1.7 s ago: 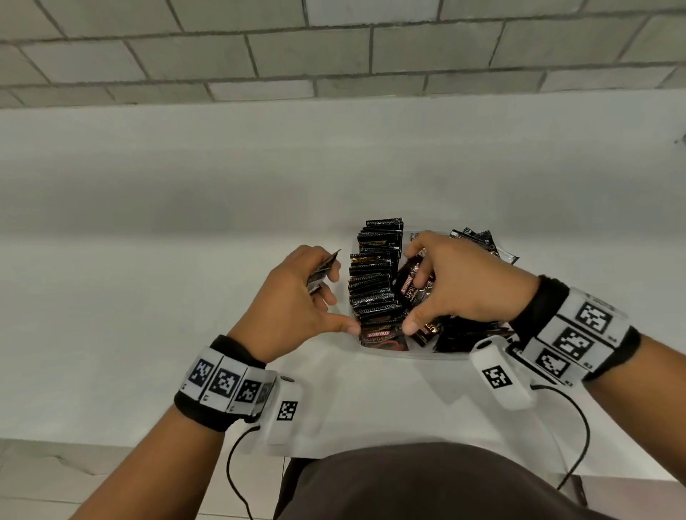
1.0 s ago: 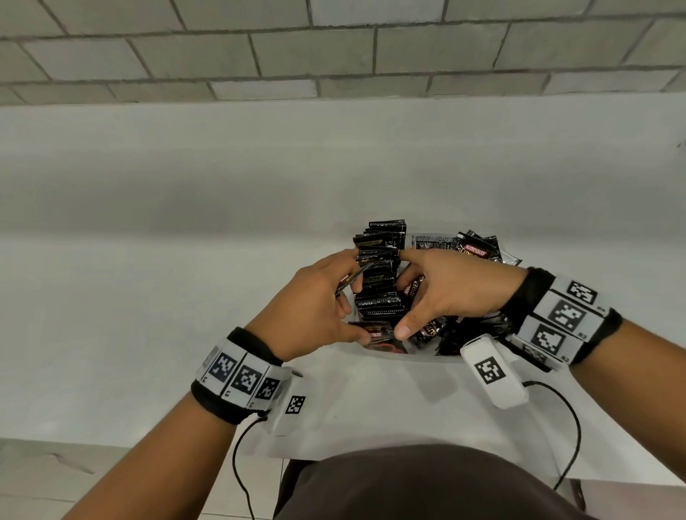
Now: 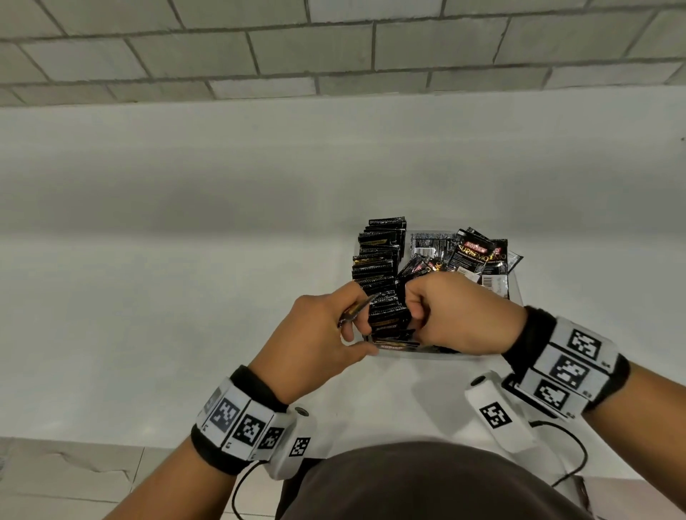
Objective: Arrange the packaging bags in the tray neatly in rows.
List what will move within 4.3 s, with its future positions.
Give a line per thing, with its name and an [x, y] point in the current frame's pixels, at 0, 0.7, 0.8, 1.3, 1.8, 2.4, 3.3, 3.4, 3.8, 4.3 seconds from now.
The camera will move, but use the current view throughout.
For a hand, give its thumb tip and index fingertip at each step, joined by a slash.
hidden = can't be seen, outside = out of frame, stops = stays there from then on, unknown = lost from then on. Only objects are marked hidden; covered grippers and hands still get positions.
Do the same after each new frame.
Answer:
black coffee sachet: [358, 309] [306, 255] [309, 243] [395, 322] [387, 325] [377, 296] hidden hidden hidden hidden
bunch of black coffee sachets: hidden [428, 290] [423, 288] [416, 293] [419, 297] [461, 218] [316, 224] [353, 280] [402, 379] [399, 380]
left hand: [377, 351]/[365, 325] [327, 273]/[318, 253] [330, 260]/[320, 244] [412, 355]/[413, 313] [396, 337]/[398, 324] [416, 327]/[393, 305] [346, 220]/[354, 219] [381, 290]/[388, 279] [411, 393]/[419, 370] [409, 394]/[419, 376]
right hand: [421, 335]/[421, 321] [429, 282]/[426, 255] [418, 311]/[406, 262] [431, 325]/[408, 273] [441, 308]/[401, 281] [458, 238]/[445, 207] [416, 268]/[409, 253] [420, 304]/[424, 278] [431, 331]/[416, 287] [420, 327]/[403, 296]

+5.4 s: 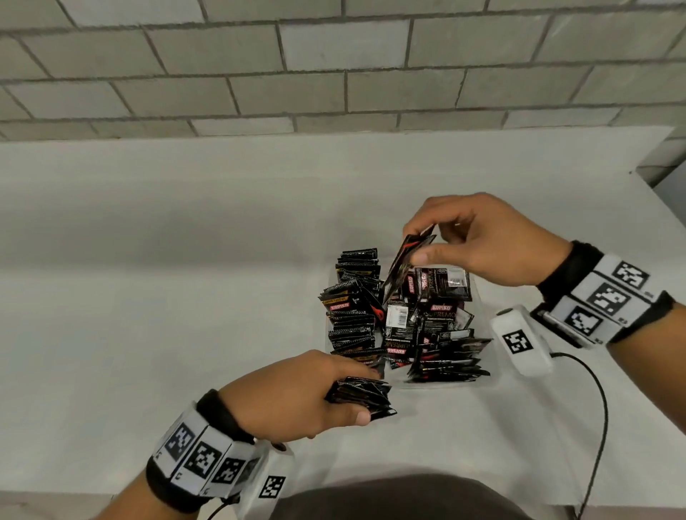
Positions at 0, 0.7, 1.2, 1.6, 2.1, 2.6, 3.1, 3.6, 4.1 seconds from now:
bunch of black coffee sachets: [361, 397] [357, 395] [363, 392] [366, 398] [363, 397] [362, 397] [354, 399] [353, 404] [343, 407]
few black and red sachets: [405, 261] [356, 286] [348, 295] hidden hidden hidden hidden hidden hidden
black sachet with red cup: [399, 327] [399, 327] [399, 327] [399, 327] [399, 327] [386, 339] [379, 288] [373, 359] [353, 360]
left hand: [374, 413]/[391, 376] [367, 414]/[382, 377] [372, 410]/[384, 378] [373, 415]/[382, 384] [373, 414]/[382, 384] [370, 414]/[381, 383] [362, 419]/[376, 377] [362, 420]/[378, 392] [352, 421]/[363, 399]
right hand: [411, 258]/[402, 239] [353, 288]/[346, 273] [354, 306]/[333, 286] [367, 261]/[374, 261] [381, 308]/[378, 315] [386, 327]/[385, 314] [418, 281]/[411, 273] [397, 356]/[361, 331] [381, 361]/[390, 352]

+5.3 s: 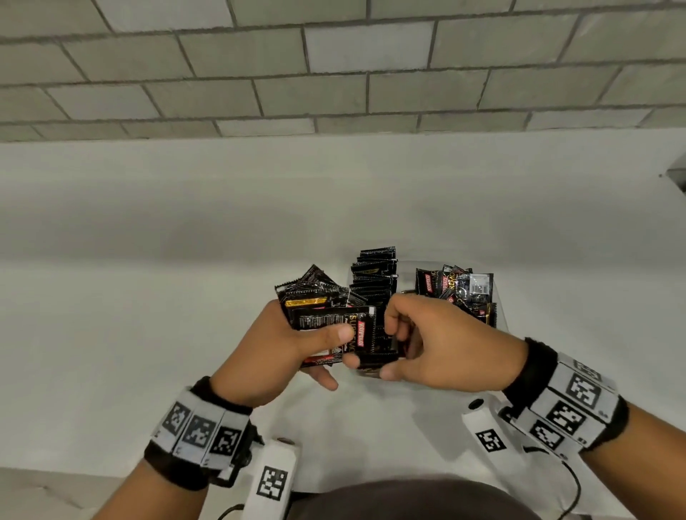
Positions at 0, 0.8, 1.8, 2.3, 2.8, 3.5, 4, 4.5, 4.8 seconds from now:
bunch of black coffee sachets: [322, 309] [324, 299] [291, 306] [295, 310] [294, 312] [297, 308] [351, 275] [309, 263] [322, 258]
black sachet with red cup: [341, 325] [395, 307] [383, 351] [373, 358] [365, 364] hidden hidden hidden hidden
black sachet with red cup: hidden [335, 314] [294, 318] [298, 322] [297, 325] [298, 322] [387, 284] [443, 204] [414, 251]
black sachet with red cup: hidden hidden hidden hidden hidden hidden hidden [322, 271] [336, 267]
black sachet with red cup: hidden hidden hidden hidden hidden hidden [335, 253] [286, 242] [306, 249]
left hand: [351, 327]/[356, 315] [335, 277]/[361, 290] [305, 298]/[323, 294] [311, 304]/[327, 297] [310, 308]/[325, 299] [314, 306]/[329, 297] [381, 286]/[394, 262] [325, 262]/[333, 250] [328, 266]/[339, 258]
right hand: [381, 374]/[390, 335] [444, 272]/[419, 274] [401, 348]/[409, 344] [380, 369]/[392, 345] [382, 373]/[370, 363] [423, 334]/[420, 322] [387, 274]/[385, 242] [462, 204]/[459, 184] [423, 246]/[430, 239]

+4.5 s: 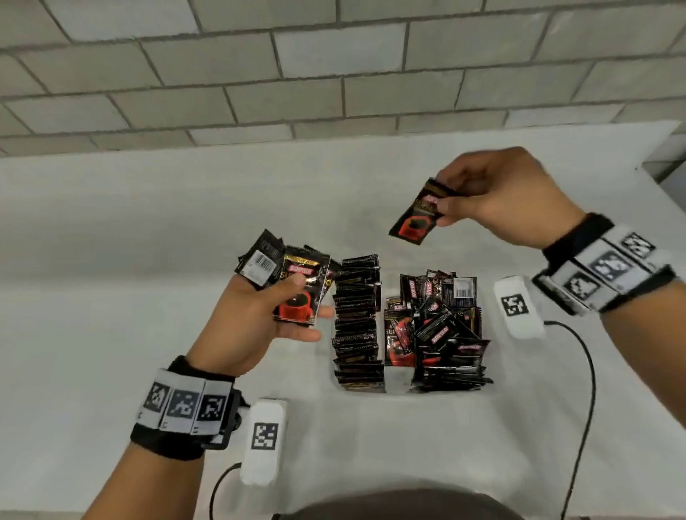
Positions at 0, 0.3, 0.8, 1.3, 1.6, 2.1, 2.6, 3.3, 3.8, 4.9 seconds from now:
bunch of black coffee sachets: [287, 279] [301, 272] [303, 283] [295, 279] [316, 277] [334, 277] [302, 273] [310, 273] [314, 264] [303, 267]
black sachet with red cup: [421, 212] [395, 259] [399, 272] [394, 270] [395, 269] hidden hidden hidden hidden hidden
black sachet with red cup: [301, 286] [315, 281] [319, 291] [311, 292] [325, 285] [382, 265] [400, 262] [392, 270] hidden hidden
black sachet with red cup: hidden hidden hidden hidden hidden hidden [327, 281] [333, 284] [360, 268] [393, 258]
black sachet with red cup: [262, 258] [284, 264] [285, 276] [272, 263] [282, 254] [312, 255] [268, 252] [276, 253] [292, 243] [276, 249]
left hand: [303, 277]/[312, 263] [308, 280]/[319, 271] [311, 290]/[323, 284] [311, 284]/[320, 274] [325, 276]/[341, 269] [362, 292]/[367, 261] [313, 280]/[320, 263] [320, 280]/[327, 267] [331, 261]/[345, 261] [319, 271]/[330, 267]
right hand: [441, 211]/[436, 191] [404, 254]/[411, 247] [408, 263]/[410, 261] [395, 269]/[404, 254] [390, 228]/[398, 217] [394, 256]/[388, 252] [407, 256]/[409, 250] [395, 266]/[401, 258] [380, 251]/[384, 243] [403, 252]/[407, 243]

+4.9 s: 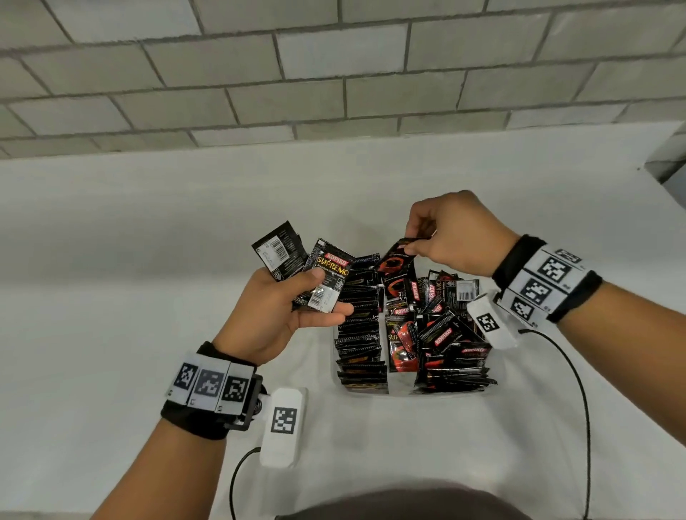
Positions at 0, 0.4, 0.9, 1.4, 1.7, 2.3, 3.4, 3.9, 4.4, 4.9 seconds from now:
bunch of black coffee sachets: [305, 268] [307, 268] [307, 269] [319, 264] [306, 264] [374, 305] [336, 290] [342, 299] [337, 273] [335, 270]
black sachet with red cup: [396, 258] [401, 270] [394, 272] hidden hidden hidden hidden hidden hidden hidden
black sachet with red cup: [327, 276] [328, 277] [329, 279] [350, 274] [365, 257] [400, 255] [389, 269] [393, 272] hidden hidden
black sachet with red cup: [279, 250] [280, 250] [280, 252] [298, 248] [296, 246] hidden hidden hidden [338, 269] [381, 218]
left hand: [322, 272]/[332, 268] [321, 273]/[332, 270] [321, 274]/[332, 272] [335, 285]/[346, 270] [329, 253]/[351, 269] [387, 312]/[393, 309] [356, 320]/[346, 305] [360, 337]/[345, 314] [356, 288]/[372, 276] [357, 248]/[372, 266]
right hand: [406, 252]/[409, 243] [409, 258]/[407, 252] [395, 275]/[412, 257] [374, 241]/[388, 239] [386, 243]/[377, 239] [408, 248]/[411, 239] [396, 263]/[402, 259] [391, 274]/[395, 265] [356, 239]/[357, 221] [394, 214]/[397, 207]

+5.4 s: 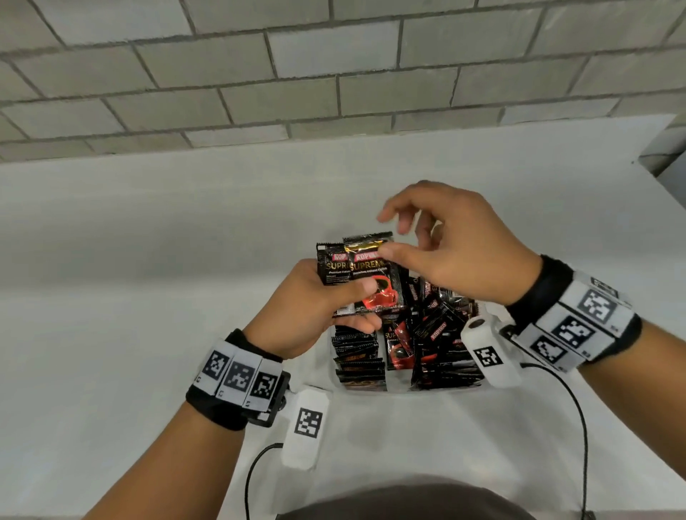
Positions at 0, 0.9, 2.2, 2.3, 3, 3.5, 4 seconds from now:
bunch of black coffee sachets: [337, 270] [316, 253] hidden hidden hidden hidden hidden
black sachet with red cup: [374, 272] [388, 271] hidden hidden hidden hidden hidden
black sachet with red cup: [334, 268] [316, 253] [395, 265] [391, 270] hidden hidden hidden
left hand: [373, 281]/[381, 274] [317, 281]/[328, 264] [387, 319]/[388, 286] [386, 318]/[384, 284] [386, 303]/[381, 296] [379, 300]/[375, 297] [377, 298]/[368, 302]
right hand: [383, 249]/[380, 227] [403, 267]/[406, 267] [404, 263]/[400, 256] [398, 266]/[398, 261] [387, 298]/[409, 294] [400, 344]/[394, 304] [402, 349]/[394, 319]

